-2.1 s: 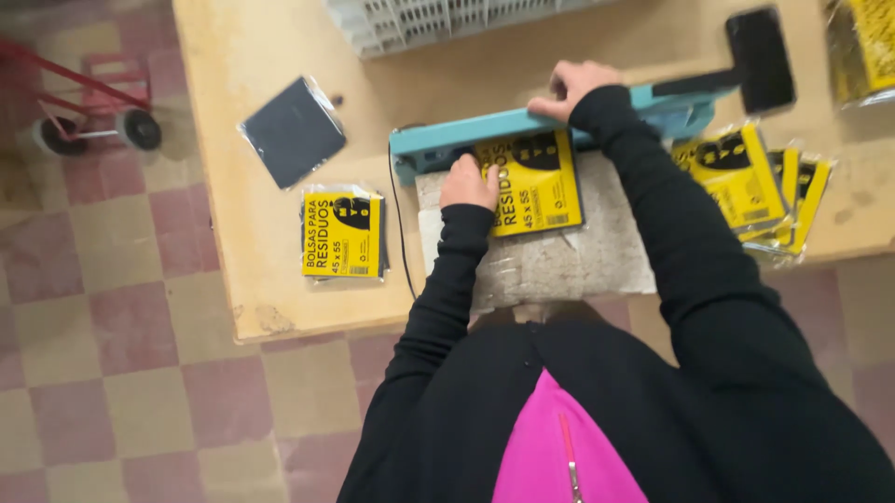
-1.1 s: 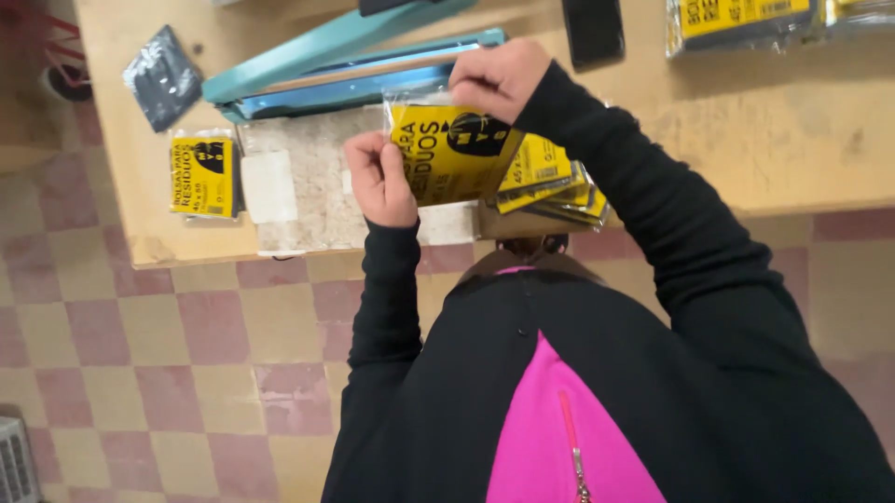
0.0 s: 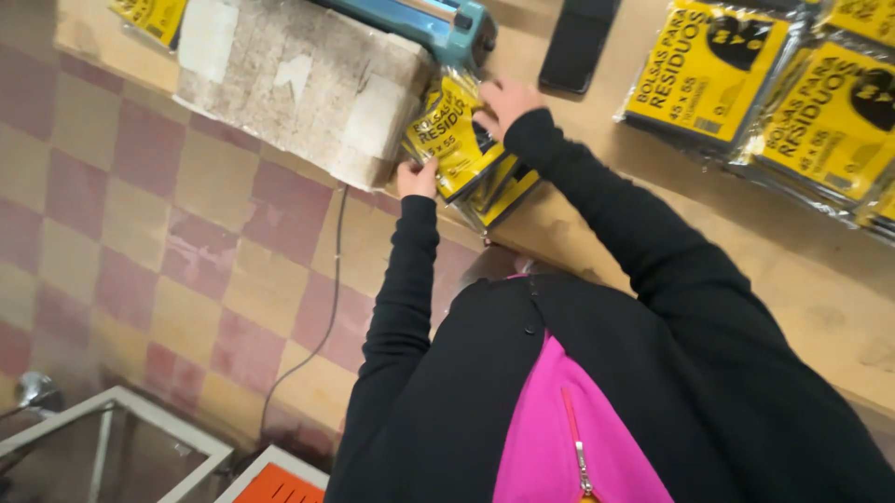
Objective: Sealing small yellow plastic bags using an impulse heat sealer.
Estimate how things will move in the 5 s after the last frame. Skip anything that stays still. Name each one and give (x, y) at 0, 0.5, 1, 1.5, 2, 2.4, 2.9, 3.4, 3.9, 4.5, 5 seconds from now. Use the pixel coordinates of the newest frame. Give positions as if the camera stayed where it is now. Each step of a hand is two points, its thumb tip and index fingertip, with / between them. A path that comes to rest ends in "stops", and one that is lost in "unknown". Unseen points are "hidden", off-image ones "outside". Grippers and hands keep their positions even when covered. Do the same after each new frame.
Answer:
yellow packet of trash bags: (453, 133) (536, 156) (657, 197) (650, 194) (555, 200) (555, 200) (555, 200) (555, 200) hidden hidden hidden
yellow packet of trash bags: hidden (444, 122) (444, 122) (444, 122) (419, 122) (421, 126) (406, 131) (556, 150) (617, 177) (566, 190) (566, 190)
yellow packet of trash bags: hidden hidden hidden hidden hidden hidden hidden (402, 102) (402, 102) (425, 117) (455, 131)
left hand: (432, 154)/(422, 160) (491, 154)/(479, 121) (591, 145)/(593, 128) (610, 155)/(606, 139) (395, 165)/(382, 166) (412, 163)/(422, 173) (408, 131)/(391, 131) (520, 138)/(517, 114) (593, 175)/(573, 134) (435, 176)/(432, 174) (437, 151)/(418, 145)
right hand: (477, 116)/(484, 98) (583, 155)/(605, 111) (675, 193)/(683, 194) (681, 192)/(683, 184) (472, 137)/(474, 103) (449, 99)/(437, 82) (442, 92)/(423, 69) (629, 154)/(639, 158) (665, 193)/(695, 188) (439, 165)/(441, 159) (457, 201)/(438, 183)

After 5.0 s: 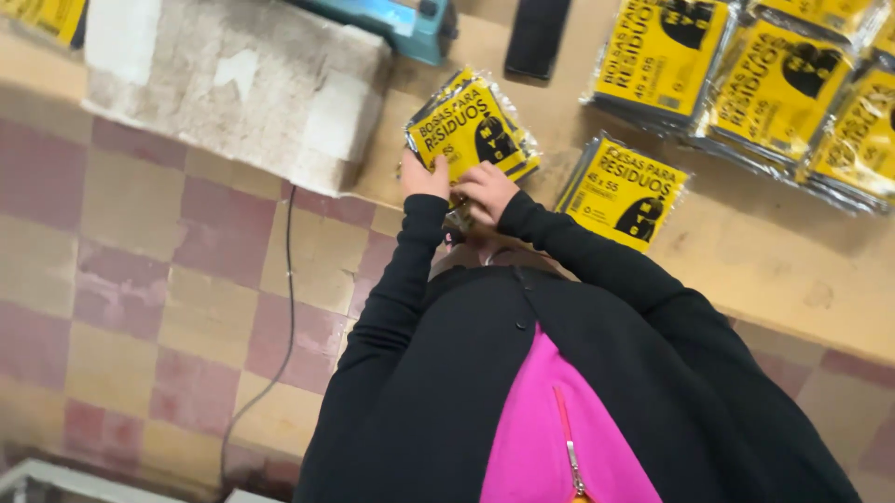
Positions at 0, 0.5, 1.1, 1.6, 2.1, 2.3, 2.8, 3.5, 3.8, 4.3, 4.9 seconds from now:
yellow packet of trash bags: (468, 137) (607, 157) (639, 186) (639, 186) (639, 186) (639, 186) (639, 186) hidden hidden hidden hidden
stack of yellow packets: hidden (469, 140) (484, 149) (472, 152) (468, 153) (472, 150) (458, 176) (732, 177) (684, 198) (724, 205) (809, 218)
left hand: (443, 156)/(421, 150) (569, 150)/(558, 124) (479, 184)/(455, 166) (450, 167)/(447, 165) (458, 193)/(429, 179) (463, 189)/(446, 185) (444, 195)/(427, 185) (713, 159)/(701, 134) (675, 180)/(641, 164) (715, 205)/(703, 162) (770, 239)/(791, 174)
right hand: (472, 208)/(454, 191) (667, 160)/(680, 151) (570, 168)/(583, 137) (496, 121)/(506, 114) (491, 113)/(503, 105) (494, 115)/(509, 107) (472, 156)/(498, 127) (756, 178)/(783, 161) (698, 206)/(725, 196) (723, 225)/(718, 208) (809, 247)/(830, 194)

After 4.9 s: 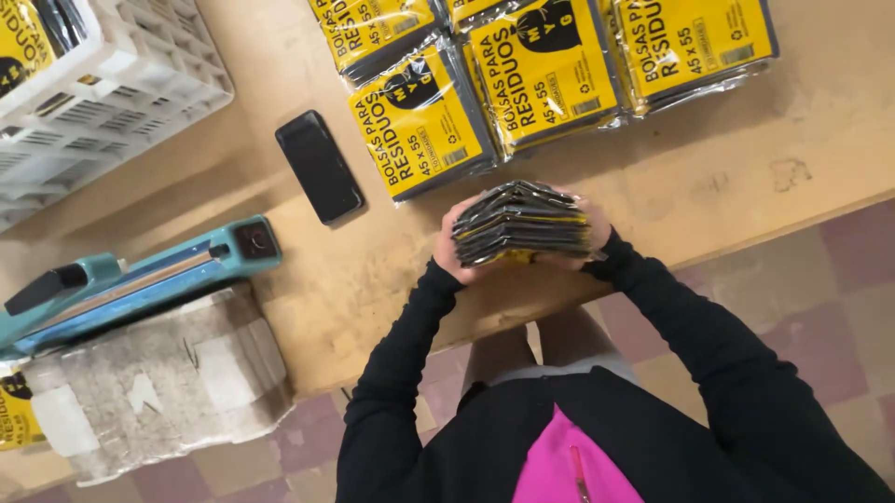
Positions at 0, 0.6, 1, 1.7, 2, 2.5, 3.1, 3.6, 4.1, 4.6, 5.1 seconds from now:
stack of yellow packets: (520, 226) (631, 152) outside outside outside outside outside hidden hidden hidden hidden
left hand: (507, 265)/(474, 203) (603, 185)/(606, 144) (716, 40)/(700, 2) outside outside outside outside (528, 265)/(540, 273) (316, 377)/(326, 374) (172, 387)/(182, 397) (108, 372)/(110, 383)
right hand: (544, 250)/(549, 170) (674, 212)/(718, 129) (741, 71)/(707, 25) outside outside outside outside (564, 161)/(558, 143) (319, 280)/(310, 275) (11, 210)/(9, 181) (91, 42)/(116, 24)

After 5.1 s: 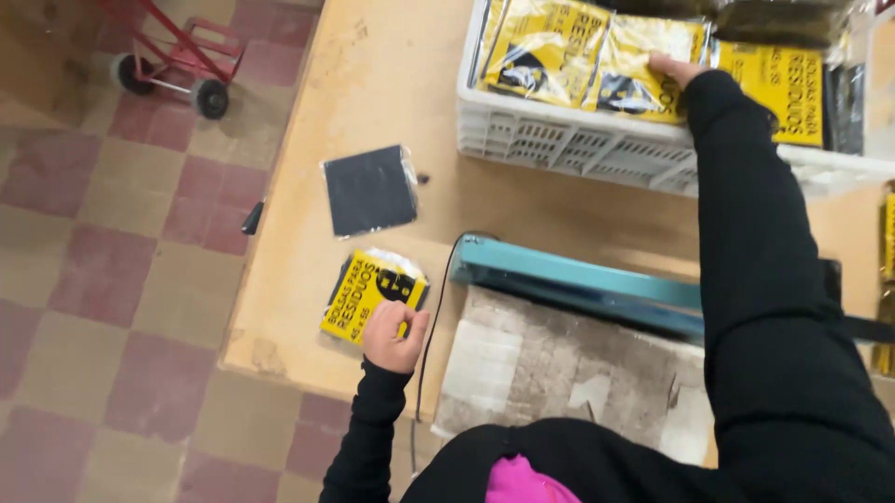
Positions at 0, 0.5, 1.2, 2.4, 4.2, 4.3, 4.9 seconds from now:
bunch of yellow packets: (646, 67) (643, 74) (525, 164) (449, 201) stops
bunch of yellow packets: hidden hidden hidden hidden (410, 194) (365, 226) (361, 294)
left hand: (426, 312)/(411, 326) (527, 199)/(510, 198) (330, 229)/(395, 186) (450, 152)/(438, 142) (243, 235)/(324, 187) (253, 294)/(309, 252) (359, 322)/(362, 323)
right hand: (648, 59)/(650, 61) (652, 72)/(641, 71) (549, 148)/(532, 133) (608, 34)/(624, 32) (426, 172)/(414, 153) (387, 221)/(372, 203) (361, 274)/(337, 277)

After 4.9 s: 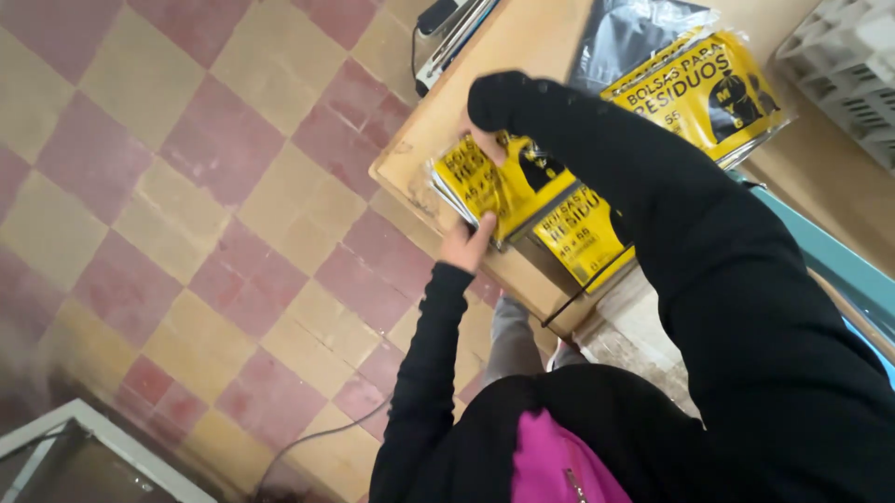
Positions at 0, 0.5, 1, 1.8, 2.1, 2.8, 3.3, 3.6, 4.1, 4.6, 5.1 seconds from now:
teal impulse heat sealer arm: (832, 258) (832, 258) (832, 258) (832, 258) (832, 258) outside (863, 317) (861, 314) (850, 305) (842, 297) outside
bunch of yellow packets: (501, 182) (527, 195) (555, 232) stops
yellow packet of trash bags: hidden hidden (648, 269) outside (869, 433) (847, 406) outside outside outside outside outside
left hand: (485, 213)/(479, 210) (506, 159)/(491, 145) (579, 203)/(573, 199) (778, 317)/(766, 314) (770, 280)/(755, 270) (762, 270)/(748, 264) (760, 372)/(806, 364) (748, 387)/(807, 373) (756, 394)/(814, 374) (751, 378)/(806, 356) (745, 325)/(751, 298)
right hand: (507, 157)/(470, 145) (582, 261)/(581, 231) (613, 283)/(654, 240) (875, 397)/(864, 388) (868, 350)/(866, 352) outside (867, 272)/(873, 283) (874, 273)/(879, 284) (872, 275)/(875, 290) (884, 271)/(882, 285) outside

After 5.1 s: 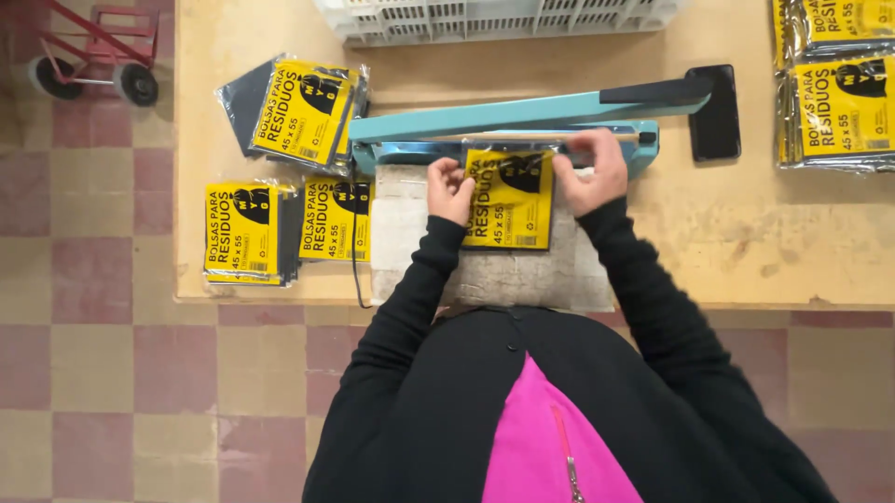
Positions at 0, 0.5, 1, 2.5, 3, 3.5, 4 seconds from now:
teal impulse heat sealer arm: (531, 110) (531, 110) (531, 110) (544, 115) (521, 138) stops
yellow packet of trash bags: (509, 198) (658, 243) (686, 239) stops
yellow packet of trash bags: (242, 231) (242, 231) (273, 211) (496, 195) stops
left hand: (471, 180)/(455, 163) (319, 197)/(309, 195) (228, 183)/(223, 186) (447, 162)/(440, 165) (461, 171)/(452, 173) (516, 238)/(539, 201) (515, 234)/(538, 199)
right hand: (556, 157)/(568, 147) (691, 213)/(694, 202) unknown

